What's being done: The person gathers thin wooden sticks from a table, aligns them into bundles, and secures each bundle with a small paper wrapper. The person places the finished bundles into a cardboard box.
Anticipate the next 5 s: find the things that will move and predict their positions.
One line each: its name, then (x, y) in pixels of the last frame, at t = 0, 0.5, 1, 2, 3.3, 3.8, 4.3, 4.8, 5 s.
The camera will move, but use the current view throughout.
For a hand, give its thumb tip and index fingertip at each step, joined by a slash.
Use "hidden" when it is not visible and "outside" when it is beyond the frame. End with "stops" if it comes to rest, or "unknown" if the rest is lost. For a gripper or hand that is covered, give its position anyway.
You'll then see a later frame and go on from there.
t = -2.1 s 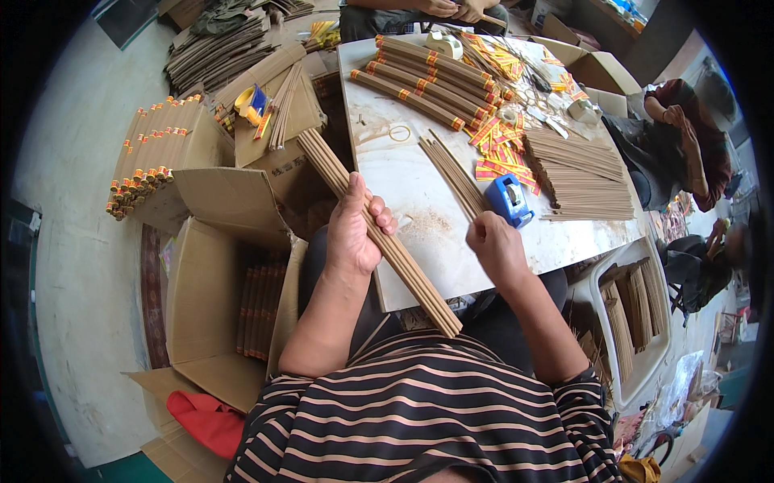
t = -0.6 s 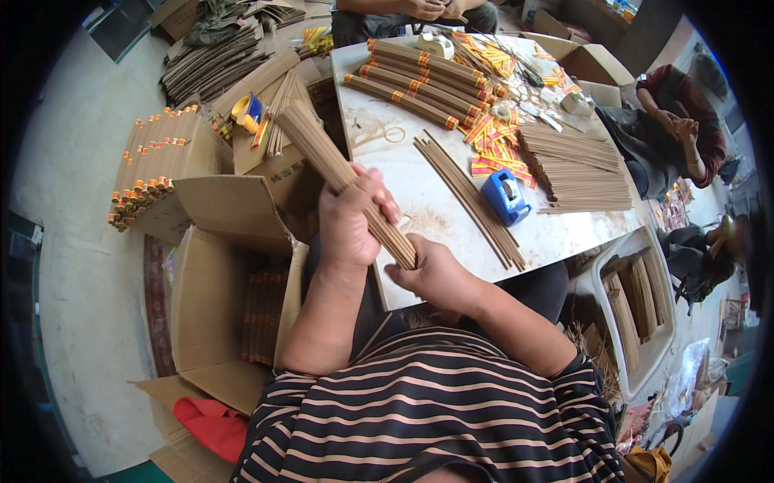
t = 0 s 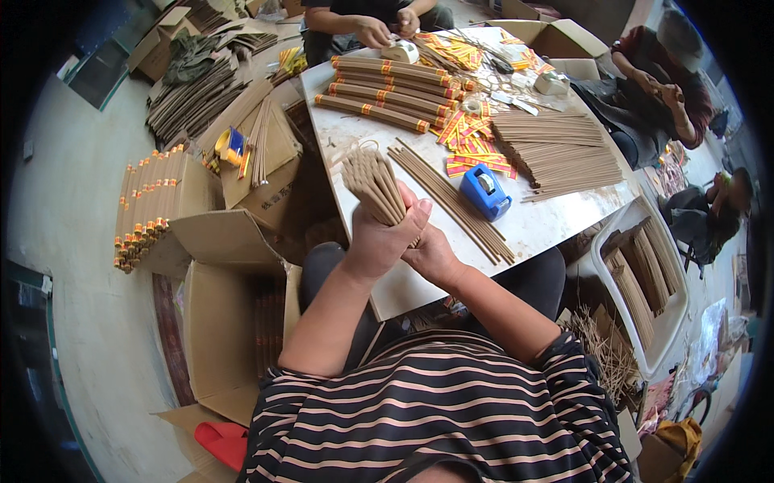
bundle of thin wooden sticks: (393, 215) (365, 212) (351, 226) (332, 240) (347, 237) (340, 238) (340, 233) (363, 231) (370, 245)
small bunch of wooden sticks: hidden hidden hidden hidden hidden (385, 232) (452, 197) hidden hidden
left hand: (424, 203)/(409, 211) (391, 192)/(376, 196) (333, 182)/(328, 190) (312, 199)/(326, 220) (323, 192)/(341, 207) (313, 193)/(331, 208) (332, 198)/(334, 222) (349, 189)/(354, 211) (336, 200)/(347, 220)
right hand: (392, 247)/(398, 232) (384, 267)/(391, 254) (396, 257)/(410, 251) (377, 279)/(391, 252) (381, 267)/(393, 264) (417, 266)/(428, 262) (474, 217)/(482, 215) (398, 280)/(412, 279) (410, 279)/(424, 276)

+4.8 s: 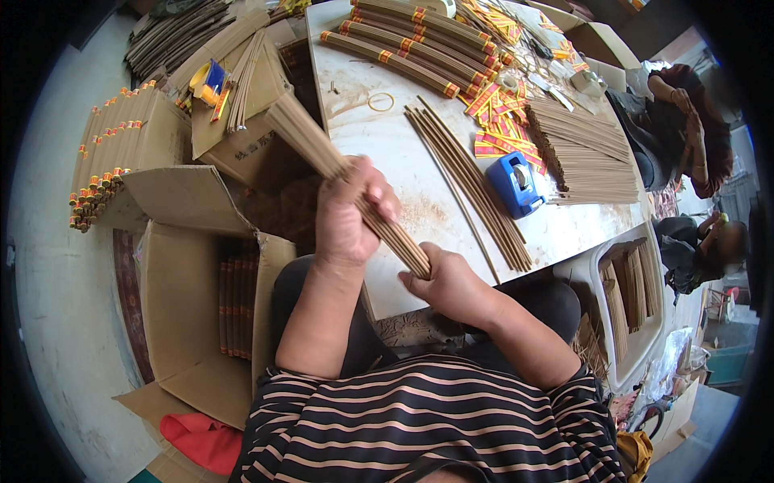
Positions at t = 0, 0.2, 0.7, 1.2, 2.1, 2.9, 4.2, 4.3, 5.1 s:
bundle of thin wooden sticks: (369, 214) (374, 231) (366, 267) (353, 260) (348, 250) (364, 250) (471, 202) (469, 205) (447, 293)
left hand: (362, 157)/(364, 187) (339, 169)/(350, 197) (340, 225)/(356, 247) (332, 220)/(354, 241) (334, 199)/(338, 232) (357, 203)/(356, 221) (533, 221)/(503, 225) (532, 219)/(502, 223) (493, 245)/(467, 258)
right hand: (403, 277)/(419, 277) (415, 275)/(432, 273) (403, 307)/(421, 294) (401, 303)/(411, 297) (459, 227)/(467, 207) (386, 304)/(405, 297) (431, 240)/(434, 224) (431, 241)/(434, 226) (426, 340)/(439, 335)

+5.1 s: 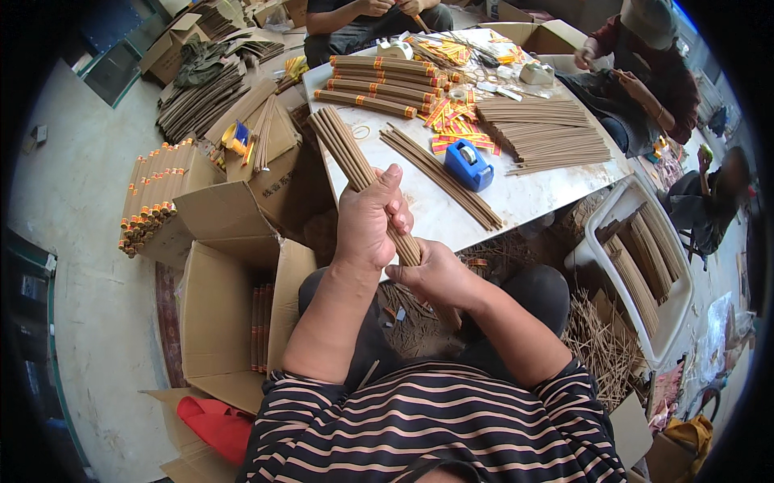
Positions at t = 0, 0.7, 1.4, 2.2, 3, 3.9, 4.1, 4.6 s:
bundle of thin wooden sticks: (387, 217) (373, 250) (371, 267) (364, 262) (383, 183) (391, 177) (378, 180) (389, 183)
left hand: (396, 166)/(387, 183) (314, 151)/(318, 183) (343, 207)/(341, 206) (340, 204)/(342, 191) (413, 158)/(396, 169) (414, 153)/(397, 162) (405, 152)/(386, 163) (410, 156)/(394, 169)
right hand: (388, 271)/(403, 271) (393, 296)/(404, 293) (388, 312)/(400, 309) (383, 312)/(397, 303) (378, 225)/(379, 208) (382, 215)/(384, 201) (378, 230)/(381, 220) (385, 215)/(390, 202)

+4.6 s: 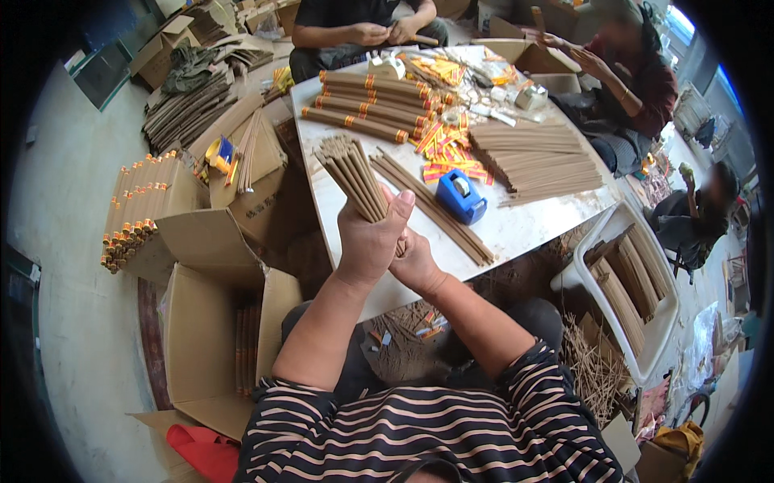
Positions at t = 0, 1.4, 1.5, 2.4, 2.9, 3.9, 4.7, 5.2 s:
bundle of thin wooden sticks: (381, 220) (319, 211) (329, 214) (472, 305) (478, 296) (365, 229) stops
left hand: (406, 196)/(388, 210) (368, 193)/(354, 200) (376, 202)/(362, 207) (479, 330)/(470, 319) (461, 314)/(456, 299) (389, 246)/(385, 249) stops
right hand: (375, 250)/(380, 235) (409, 307)/(414, 302) (421, 301)/(426, 295) (502, 244)/(507, 267) (503, 255)/(513, 270) (470, 179)/(469, 173) (465, 170)/(469, 164) (465, 156)/(469, 154)

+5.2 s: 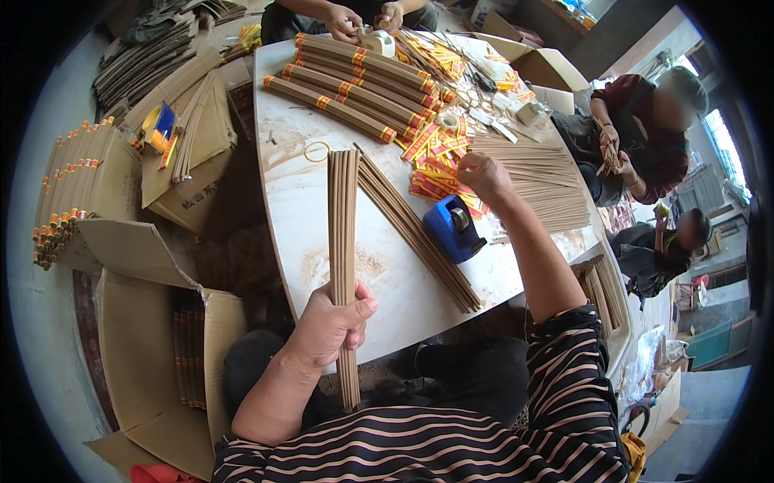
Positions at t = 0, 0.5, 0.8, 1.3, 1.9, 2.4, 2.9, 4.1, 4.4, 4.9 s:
bundle of thin wooden sticks: (343, 278) (361, 287) (379, 333) (391, 395) (411, 387) (409, 399) (372, 386) (386, 401) (396, 411) (417, 420)
red and yellow paper wrapper: (469, 197) (433, 303) (427, 353) (411, 421) (427, 398) (434, 408) (425, 412) (387, 406) (396, 418) (412, 431)
left hand: (376, 300)/(367, 303) (399, 308)/(387, 288) (414, 348)/(404, 342) (413, 421)/(405, 406) (425, 417)/(422, 399) (428, 430)/(419, 411) (402, 401)/(396, 389) (395, 422)/(399, 407) (408, 435)/(394, 404) (409, 434)/(421, 422)
right hand: (460, 173)/(464, 171) (445, 304)/(445, 303) (430, 359)/(425, 345) (421, 428)/(419, 430) (432, 389)/(419, 375) (447, 392)/(431, 382) (422, 410)/(414, 407) (387, 416)/(396, 414) (397, 429)/(405, 429) (415, 442)/(420, 439)

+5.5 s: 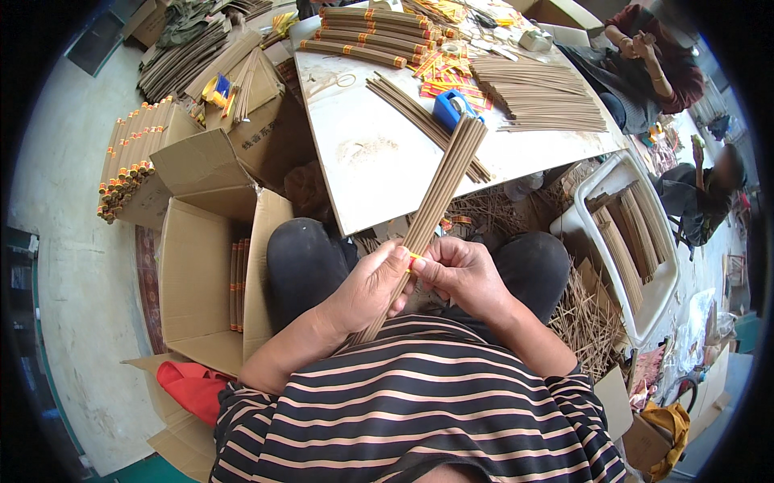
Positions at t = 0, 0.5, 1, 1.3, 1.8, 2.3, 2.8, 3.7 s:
bundle of thin wooden sticks: (417, 239) (418, 242) (421, 240) (420, 237) (421, 242) (425, 249) (446, 267) (457, 258)
red and yellow paper wrapper: (414, 257) (415, 260) (417, 258) (416, 256) (413, 261) (419, 265) (434, 286) (415, 283)
left hand: (403, 247)/(421, 260) (403, 248)/(419, 251) (416, 255)/(414, 234) (411, 257)/(408, 230) (407, 262)/(411, 224) (414, 267)/(414, 224) (424, 279)/(392, 221) (442, 273)/(444, 283)
right hand: (415, 260)/(421, 273) (418, 263)/(423, 272) (419, 269)/(420, 268) (423, 261)/(407, 261) (424, 270)/(407, 258) (430, 270)/(400, 257) (449, 291)/(402, 256) (444, 275)/(443, 252)

